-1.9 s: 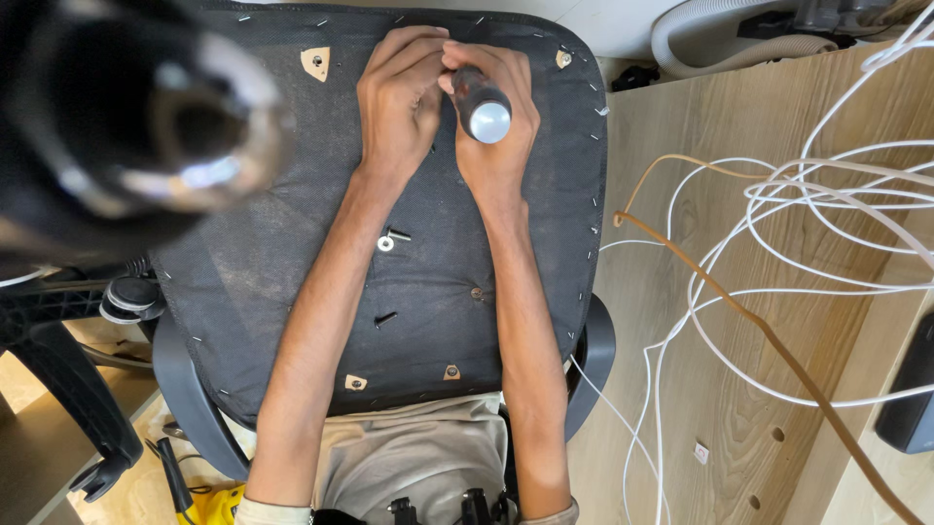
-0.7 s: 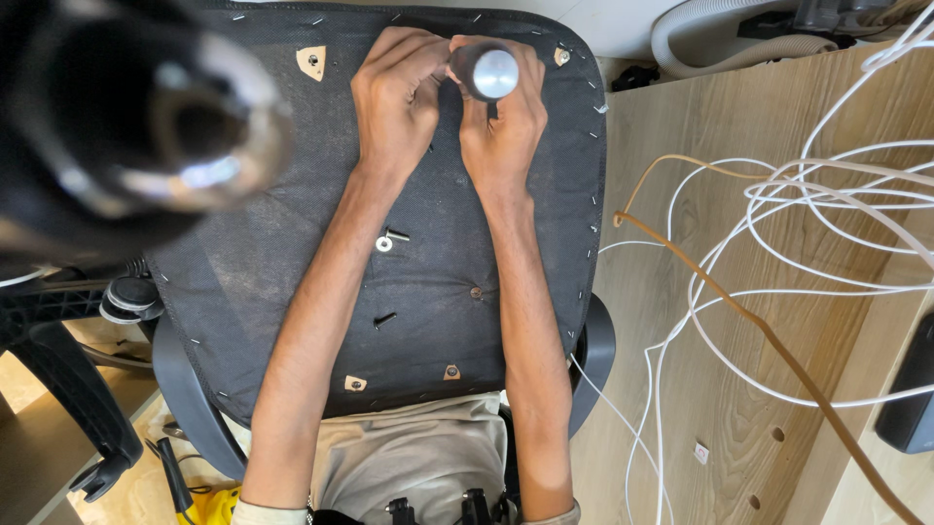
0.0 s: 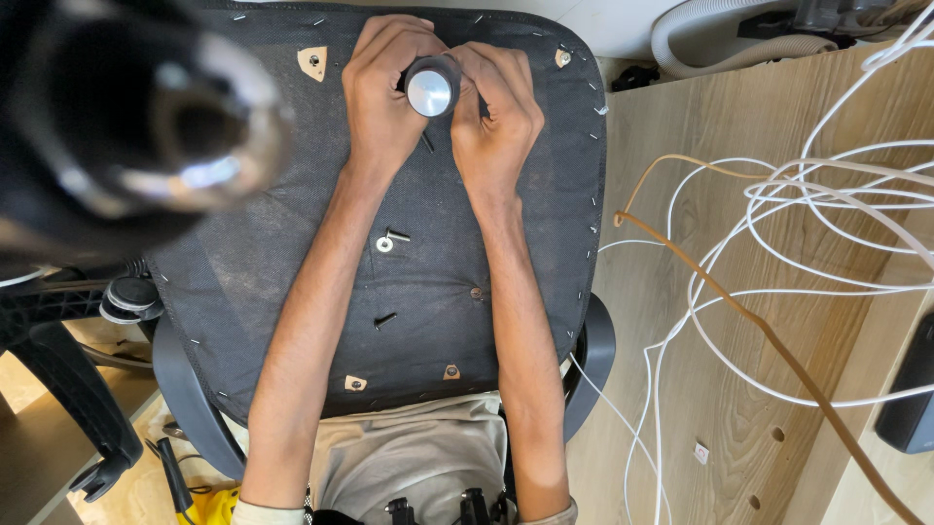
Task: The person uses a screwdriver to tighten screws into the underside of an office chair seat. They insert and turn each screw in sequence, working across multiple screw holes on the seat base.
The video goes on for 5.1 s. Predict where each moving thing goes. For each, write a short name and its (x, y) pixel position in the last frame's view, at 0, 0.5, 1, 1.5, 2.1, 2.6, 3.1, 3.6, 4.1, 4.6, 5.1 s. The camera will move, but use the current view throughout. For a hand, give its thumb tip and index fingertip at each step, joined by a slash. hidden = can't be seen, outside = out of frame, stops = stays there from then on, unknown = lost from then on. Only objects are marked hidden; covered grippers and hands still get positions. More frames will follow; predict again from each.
red and black screwdriver: (433, 82) (452, 104) (434, 73) (472, 84) (482, 94) (437, 70) (391, 55) (500, 83) (496, 93) (507, 105) (476, 68)
left hand: (459, 61)/(443, 53) (440, 70)/(456, 44) (449, 66)/(448, 47) (427, 69)/(455, 43) (459, 65)/(457, 48) (433, 64)/(446, 39) (424, 62)/outside (461, 71)/(459, 46) (453, 65)/(456, 53) (441, 76)/(467, 57) (434, 67)/(457, 49)
right hand: (457, 68)/(454, 54) (442, 77)/(450, 59) (451, 72)/(453, 51) (465, 81)/(455, 48) (445, 72)/(461, 57) (452, 67)/(450, 48) (425, 71)/(433, 35) (469, 73)/(470, 58) (451, 73)/(469, 66) (446, 79)/(473, 28) (466, 100)/(504, 37)

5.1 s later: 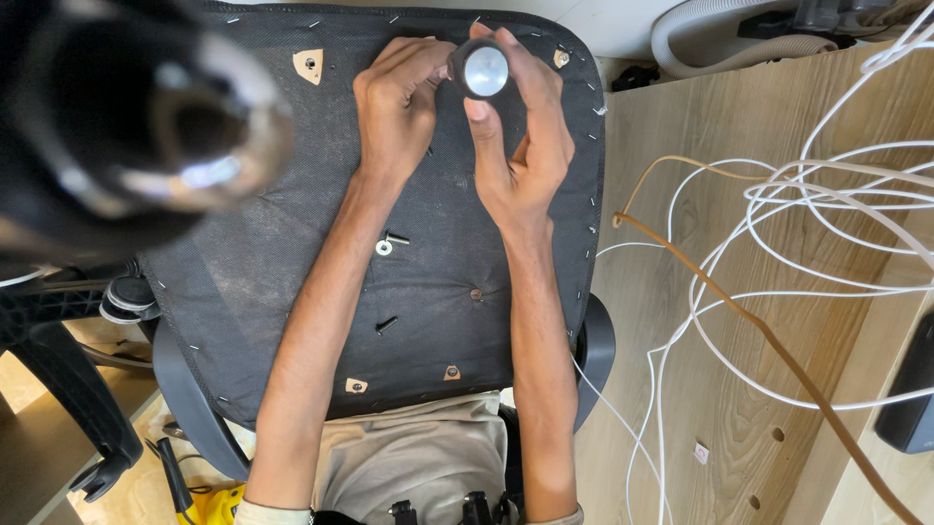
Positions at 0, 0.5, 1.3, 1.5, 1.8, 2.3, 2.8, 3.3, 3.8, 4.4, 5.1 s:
red and black screwdriver: (477, 69) (484, 59) (476, 79) (497, 90) (487, 87) (488, 93) (468, 100) (490, 87) (490, 104) (491, 89) (480, 95)
left hand: (435, 68)/(457, 50) (452, 66)/(452, 44) (459, 68)/(456, 51) (459, 64)/(460, 56) (432, 81)/(462, 57) (453, 71)/(454, 60) (426, 72)/(456, 54) (451, 65)/(455, 60) (440, 81)/(459, 59) stops
right hand: (467, 100)/(505, 37) (433, 73)/(479, 41) (423, 76)/(480, 58) (439, 75)/(487, 55) (447, 89)/(458, 41) (426, 86)/(482, 68) (440, 86)/(450, 54) (437, 91)/(482, 52) (442, 94)/(457, 59) (452, 85)/(464, 38) (451, 92)/(460, 45)

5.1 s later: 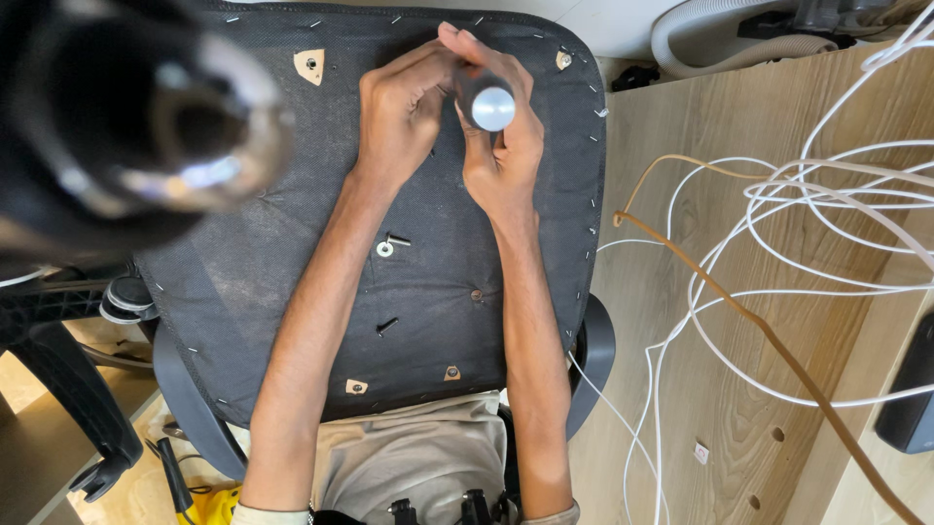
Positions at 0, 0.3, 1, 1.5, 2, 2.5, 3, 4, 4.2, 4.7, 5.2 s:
red and black screwdriver: (480, 95) (463, 96) (501, 105) (447, 106) (491, 88) (476, 95) (486, 100) (457, 101) (475, 101) (495, 101) (488, 90)
left hand: (438, 78)/(461, 66) (431, 84)/(457, 56) (451, 75)/(463, 61) (448, 78)/(448, 60) (444, 62)/(455, 57) (430, 74)/(456, 55) (441, 70)/(454, 68) (433, 78)/(455, 65) (429, 78)/(448, 49) (449, 77)/(453, 60) (445, 82)/(452, 62)
right hand: (451, 93)/(460, 45) (451, 87)/(452, 47) (439, 100)/(474, 59) (469, 100)/(449, 59) (445, 94)/(493, 54) (435, 93)/(469, 61) (433, 96)/(452, 51) (456, 97)/(441, 48) (429, 95)/(468, 67) (453, 94)/(472, 42) (430, 91)/(468, 62)

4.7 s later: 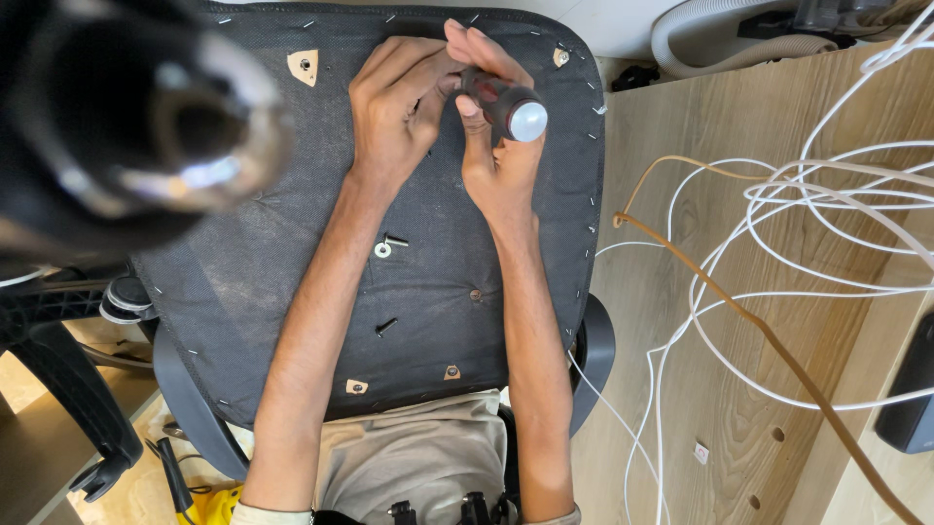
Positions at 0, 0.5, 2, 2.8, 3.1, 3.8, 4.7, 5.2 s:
red and black screwdriver: (496, 101) (490, 89) (486, 104) (483, 107) (475, 113) (476, 105) (483, 103) (490, 106)
right hand: (454, 93)/(473, 41) (431, 91)/(470, 61) (440, 95)/(484, 69) (436, 94)/(457, 71) (434, 107)/(454, 60) (471, 100)/(468, 62) (447, 94)/(458, 55) (450, 90)/(461, 72)

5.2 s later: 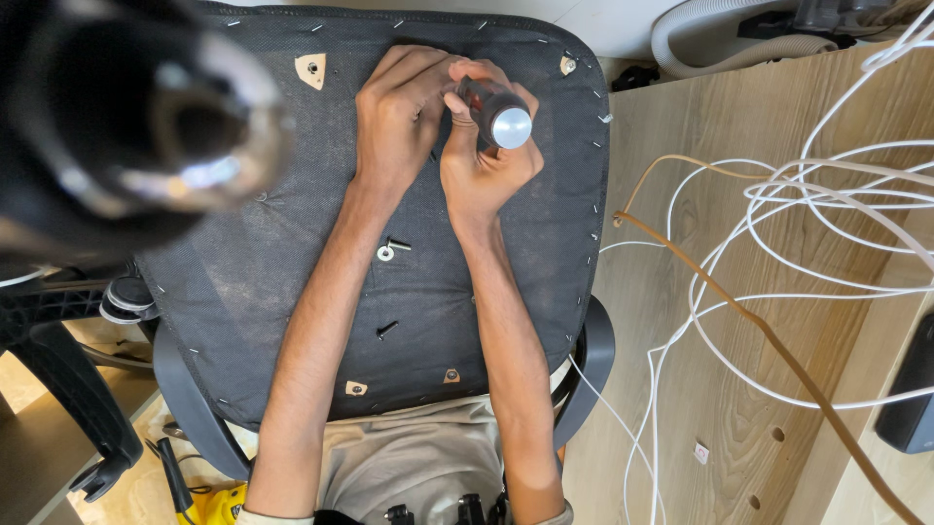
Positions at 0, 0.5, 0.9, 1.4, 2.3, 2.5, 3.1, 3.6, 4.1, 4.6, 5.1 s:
red and black screwdriver: (490, 106) (491, 108) (496, 113) (517, 151) (562, 152) (559, 150) (566, 152) (566, 154) (558, 149) (538, 119) (484, 96)
black office chair seat: (385, 217) (385, 217) (385, 217) (385, 217) (385, 217) (385, 217) (385, 217) (385, 217) (385, 217) (385, 217) (425, 206)
short silver screw: (397, 244) (397, 244) (397, 244) (397, 244) (397, 244) (403, 232) (389, 178) (332, 58) (345, 54) (357, 49) (387, 48)
left hand: (442, 84)/(460, 65) (442, 87)/(457, 67) (447, 86)/(461, 66) (464, 95)/(466, 81) (405, 258)/(412, 222) (409, 249)/(406, 229) (386, 188)/(383, 174) (323, 70)/(326, 47) (344, 56)/(361, 41) (352, 55)/(355, 27) (383, 56)/(381, 30)
right hand: (450, 91)/(462, 72) (452, 115)/(471, 55) (455, 91)/(477, 73) (468, 110)/(480, 101) (599, 132)/(549, 147) (592, 130)/(543, 145) (602, 132)/(553, 145) (590, 135)/(552, 147) (577, 127)/(543, 142) (538, 101)/(532, 97) (437, 97)/(470, 65)

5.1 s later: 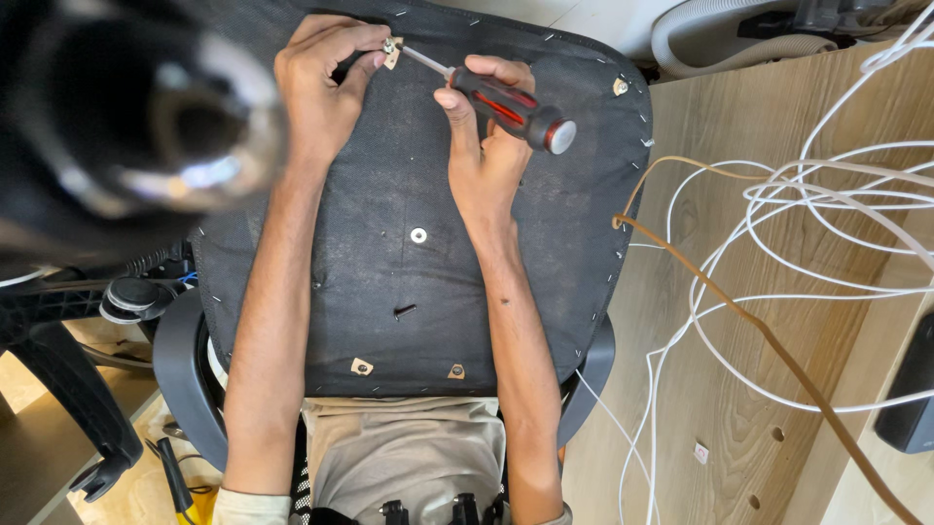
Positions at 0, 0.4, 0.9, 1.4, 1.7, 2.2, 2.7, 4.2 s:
red and black screwdriver: (485, 95) (467, 104) (472, 103) (458, 107) (447, 112) (485, 102) (524, 75) (484, 79)
short silver screw: (388, 47) (409, 49) (430, 53) (434, 55) (437, 56) stops
left hand: (385, 55)/(383, 30) (402, 58)/(403, 31) (434, 72)/(430, 36) (413, 72)/(430, 50) (421, 74)/(437, 52) (442, 71)/(448, 34) (439, 59)/(440, 37) (446, 72)/(449, 40)
right hand: (437, 96)/(470, 64) (415, 100)/(454, 70) (421, 102)/(462, 66) (443, 109)/(437, 49) (439, 96)/(437, 58) (455, 90)/(463, 52) (491, 77)/(511, 29) (441, 75)/(477, 47)

